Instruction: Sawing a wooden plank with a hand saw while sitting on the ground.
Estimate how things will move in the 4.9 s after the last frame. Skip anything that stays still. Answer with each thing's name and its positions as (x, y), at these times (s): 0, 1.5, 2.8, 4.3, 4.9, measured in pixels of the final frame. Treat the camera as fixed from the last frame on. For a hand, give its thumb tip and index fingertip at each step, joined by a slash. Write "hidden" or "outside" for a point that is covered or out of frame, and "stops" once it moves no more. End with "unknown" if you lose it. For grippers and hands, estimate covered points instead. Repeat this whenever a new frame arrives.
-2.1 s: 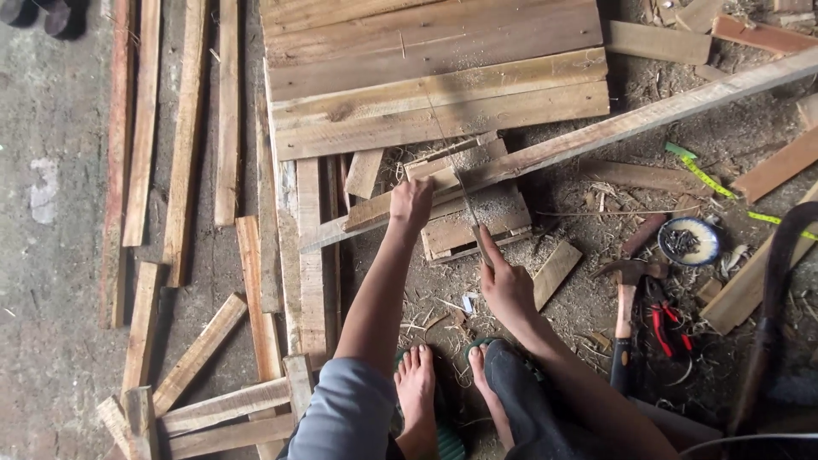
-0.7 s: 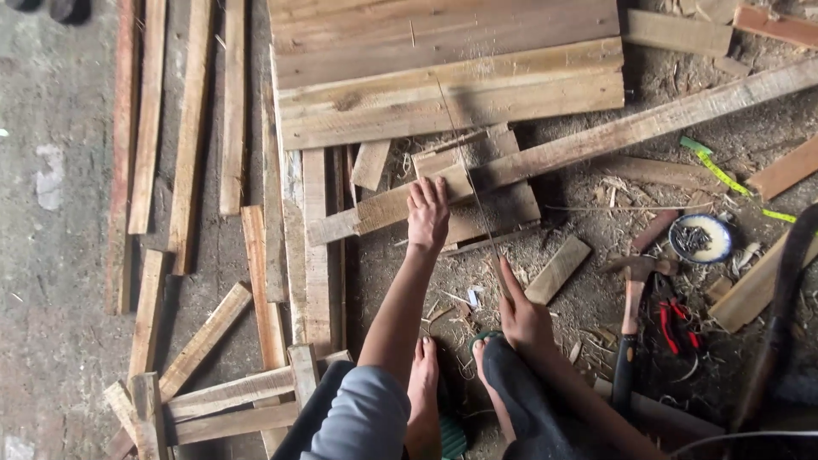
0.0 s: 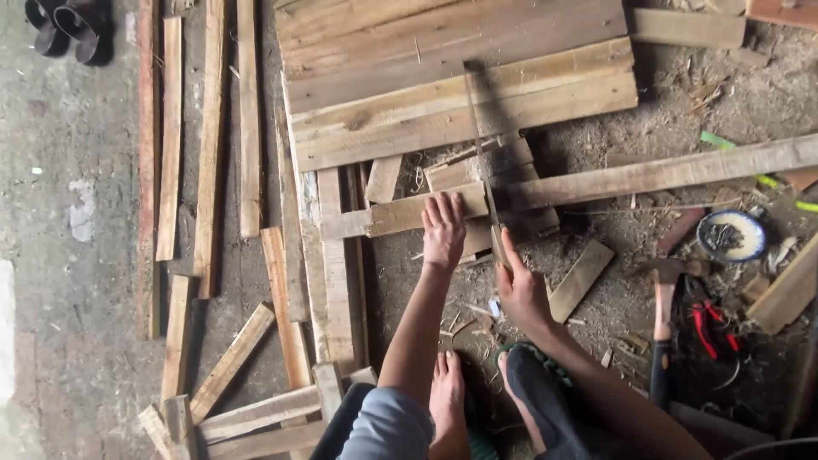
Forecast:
hand saw: (486, 179) (517, 207) stops
long wooden plank: (594, 183) (613, 160) stops
short wooden slat: (427, 210) (399, 213) (414, 216) (418, 211) (420, 212)
left hand: (451, 216)/(455, 193) (425, 223)/(409, 191) (436, 227)/(428, 195) (439, 223)/(431, 191) (443, 223)/(437, 187)
right hand: (502, 265)/(504, 230) (545, 313)/(550, 274) stops

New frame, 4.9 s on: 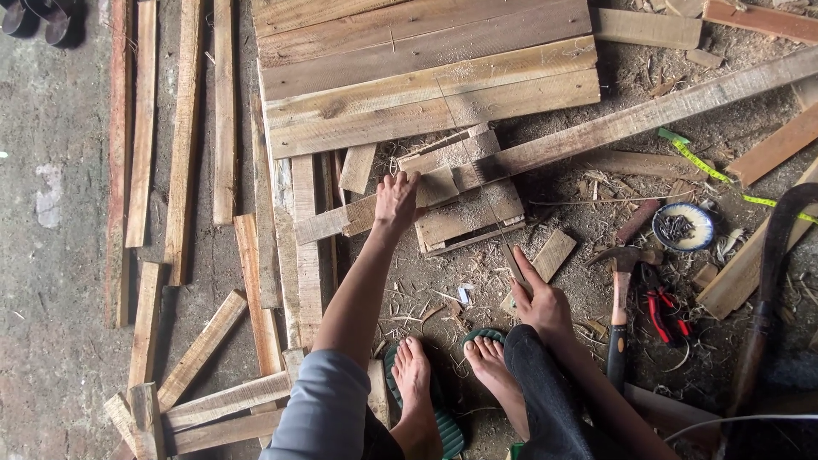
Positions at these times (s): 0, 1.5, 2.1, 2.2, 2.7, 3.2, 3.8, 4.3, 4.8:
hand saw: (483, 189) (484, 186) (483, 185) (485, 187) (485, 185) (461, 180) (458, 184) (461, 176) (464, 183)
left hand: (422, 211)/(415, 176) (405, 226)/(399, 188) (403, 223)/(400, 188) (403, 222)/(400, 189) (398, 213)/(401, 188) (396, 211)/(401, 190) (431, 222)/(417, 176) (426, 203)/(425, 178) (430, 201)/(426, 178)
right hand: (515, 285)/(516, 249) (517, 285)/(519, 249) (517, 288)/(520, 251) (518, 290)/(522, 248) (521, 293)/(527, 251) (496, 276)/(496, 243) (484, 277)/(484, 242) (496, 267)/(496, 232) (489, 279)/(491, 243)

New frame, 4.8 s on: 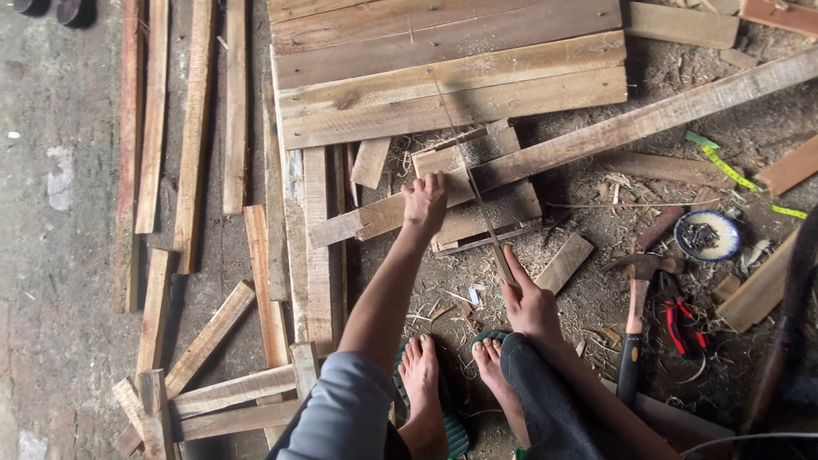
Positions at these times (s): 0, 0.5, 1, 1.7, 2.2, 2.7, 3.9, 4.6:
hand saw: (474, 185) (461, 163) (461, 160) (463, 164) (487, 224) (483, 213) (488, 222) (475, 203)
right hand: (497, 285)/(500, 249) (487, 248)/(488, 216) (485, 240)/(486, 209) (488, 243)/(485, 205) (527, 323)/(526, 287) (518, 314)/(517, 276) (528, 327)/(525, 291) (509, 306)/(504, 267)

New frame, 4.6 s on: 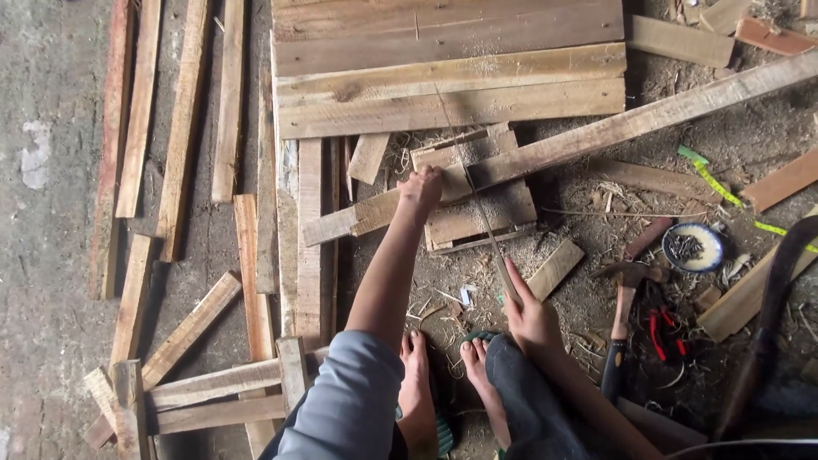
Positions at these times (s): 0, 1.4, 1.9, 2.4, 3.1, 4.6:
hand saw: (477, 198) (469, 183) (464, 169) (570, 202) (651, 254) (617, 262)
short wooden slat: (410, 199) (408, 201) (406, 199) (416, 210) (389, 268) (365, 289)
left hand: (437, 188)/(437, 177) (441, 210)/(434, 179) (439, 206)/(430, 175) (435, 204)/(437, 168) (402, 271)/(403, 228) (300, 220)/(298, 223)
right hand: (506, 301)/(504, 262) (497, 282)/(500, 248) (488, 251)/(489, 217) (587, 325)/(598, 295) (608, 359)/(638, 336) (549, 170)/(527, 144)

